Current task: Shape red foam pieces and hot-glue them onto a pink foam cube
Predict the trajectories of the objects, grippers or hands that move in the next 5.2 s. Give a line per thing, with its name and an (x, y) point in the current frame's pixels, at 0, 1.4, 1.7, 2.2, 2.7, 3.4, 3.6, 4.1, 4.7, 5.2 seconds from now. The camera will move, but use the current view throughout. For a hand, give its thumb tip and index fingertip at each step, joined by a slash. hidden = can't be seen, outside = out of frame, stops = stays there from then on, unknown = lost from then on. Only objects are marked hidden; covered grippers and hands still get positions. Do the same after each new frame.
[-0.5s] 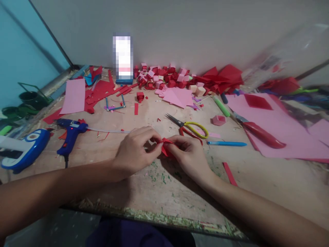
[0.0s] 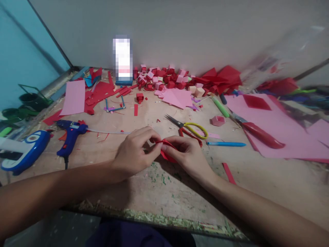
red folded foam piece: (166, 151) (162, 141) (166, 142) (163, 150) (165, 153) (164, 150) (162, 152) (163, 154) (161, 157) (164, 155)
left hand: (158, 144)/(160, 144) (157, 136)/(157, 137) (159, 134)/(157, 135) (160, 139)/(162, 140) (156, 142)/(158, 143) (161, 140)/(166, 140) (161, 140)/(163, 142) (162, 142)/(167, 142) (159, 140)/(163, 147) (160, 143)/(165, 144)
right hand: (159, 146)/(159, 148) (161, 142)/(159, 148) (177, 130)/(166, 136) (166, 140)/(165, 142) (165, 139)/(165, 143) (167, 137)/(166, 139) (165, 139)/(163, 141) (163, 141)/(163, 143) stops

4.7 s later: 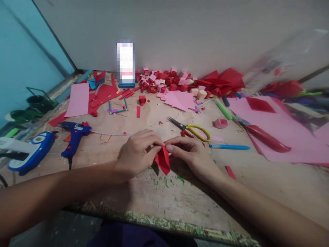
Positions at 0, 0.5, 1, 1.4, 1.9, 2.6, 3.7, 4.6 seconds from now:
red folded foam piece: (163, 159) (166, 158) (168, 158) (170, 154) (168, 138) (168, 136) (169, 139) (163, 145)
left hand: (161, 143)/(165, 149) (162, 145)/(167, 146) (162, 146)/(168, 146) (159, 146)/(170, 135) (164, 142)/(161, 140) (167, 143)/(163, 142) (166, 144)/(167, 143) (164, 143)/(165, 132)
right hand: (165, 145)/(162, 147) (164, 144)/(163, 147) (165, 143)/(165, 147) (169, 139)/(168, 142) (167, 142)/(166, 136) (172, 141)/(173, 140) (170, 141)/(173, 140) (167, 144)/(168, 144)

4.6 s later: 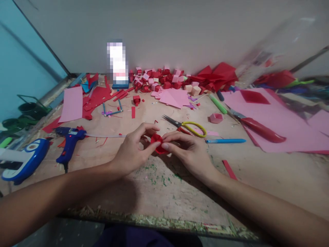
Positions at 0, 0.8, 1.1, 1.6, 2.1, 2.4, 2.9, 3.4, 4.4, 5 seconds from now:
red folded foam piece: (158, 144) (156, 143) (158, 145) (159, 147) (162, 136) (160, 136) (159, 138) (163, 137) (162, 139) (164, 142)
left hand: (159, 142)/(159, 131) (158, 141)/(160, 136) (155, 142)/(160, 136) (157, 144)/(162, 139) (160, 139)/(158, 139) (159, 137)/(158, 139) (156, 138)/(154, 142) (160, 142)/(162, 141) (163, 143)/(159, 135) (163, 146)/(165, 141)
right hand: (162, 142)/(163, 142) (159, 147)/(158, 141) (162, 141)/(159, 140) (162, 143)/(161, 142) (166, 135)/(167, 133) (164, 136)/(163, 132) (159, 145)/(170, 141) (164, 139)/(165, 140) (160, 143)/(161, 136) (164, 141)/(162, 139)

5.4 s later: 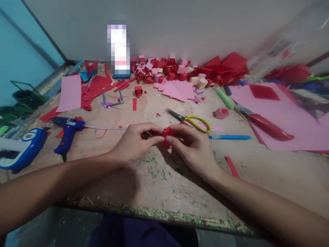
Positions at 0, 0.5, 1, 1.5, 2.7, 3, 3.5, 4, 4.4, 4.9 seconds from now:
right hand: (165, 136)/(165, 133) (165, 136)/(165, 135) (163, 138)/(164, 131) (167, 136)/(166, 137) (166, 134)/(163, 137) (164, 135)/(162, 141) (164, 135)/(162, 140) (166, 135)/(163, 139) (166, 135)/(163, 137) (167, 134)/(166, 134)

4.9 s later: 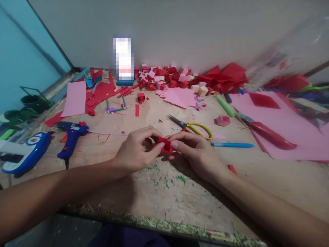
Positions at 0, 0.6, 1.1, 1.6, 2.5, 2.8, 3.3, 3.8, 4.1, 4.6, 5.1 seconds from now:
right hand: (169, 141)/(168, 141) (167, 142)/(166, 142) (171, 140)/(170, 140) (169, 142)/(168, 141) (170, 141)/(169, 141) (167, 145)/(166, 145) (165, 145)/(166, 144) (166, 149)/(166, 145) (168, 146)/(168, 143) (171, 140)/(169, 136) (171, 141)/(168, 136)

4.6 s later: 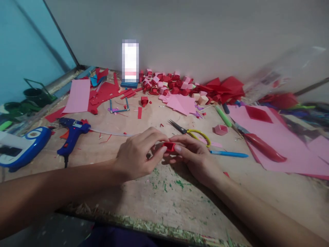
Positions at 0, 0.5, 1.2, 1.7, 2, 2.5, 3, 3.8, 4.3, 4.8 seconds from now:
red folded foam piece: (170, 148) (170, 146) (170, 144) (173, 143) (228, 108) (226, 126) (224, 128) (229, 125) (228, 125) (184, 138)
pink foam cube: (221, 130) (221, 130) (221, 130) (221, 130) (221, 130) (221, 130) (221, 130) (226, 126) (226, 127) (175, 141)
left hand: (164, 148)/(169, 143) (166, 152)/(169, 151) (171, 154)/(171, 148) (170, 152)/(173, 145) (166, 153)/(169, 154) (166, 154)/(172, 150) (166, 156)/(173, 152) (170, 160)/(172, 161) (171, 162)/(171, 162) (173, 153)/(172, 137)
right hand: (173, 145)/(171, 140) (173, 146)/(171, 140) (172, 146)/(171, 139) (174, 144)/(174, 138) (230, 107)/(229, 104) (229, 126)/(227, 126) (225, 127)/(222, 128) (232, 126)/(225, 128) (229, 126)/(227, 128) (187, 138)/(182, 134)

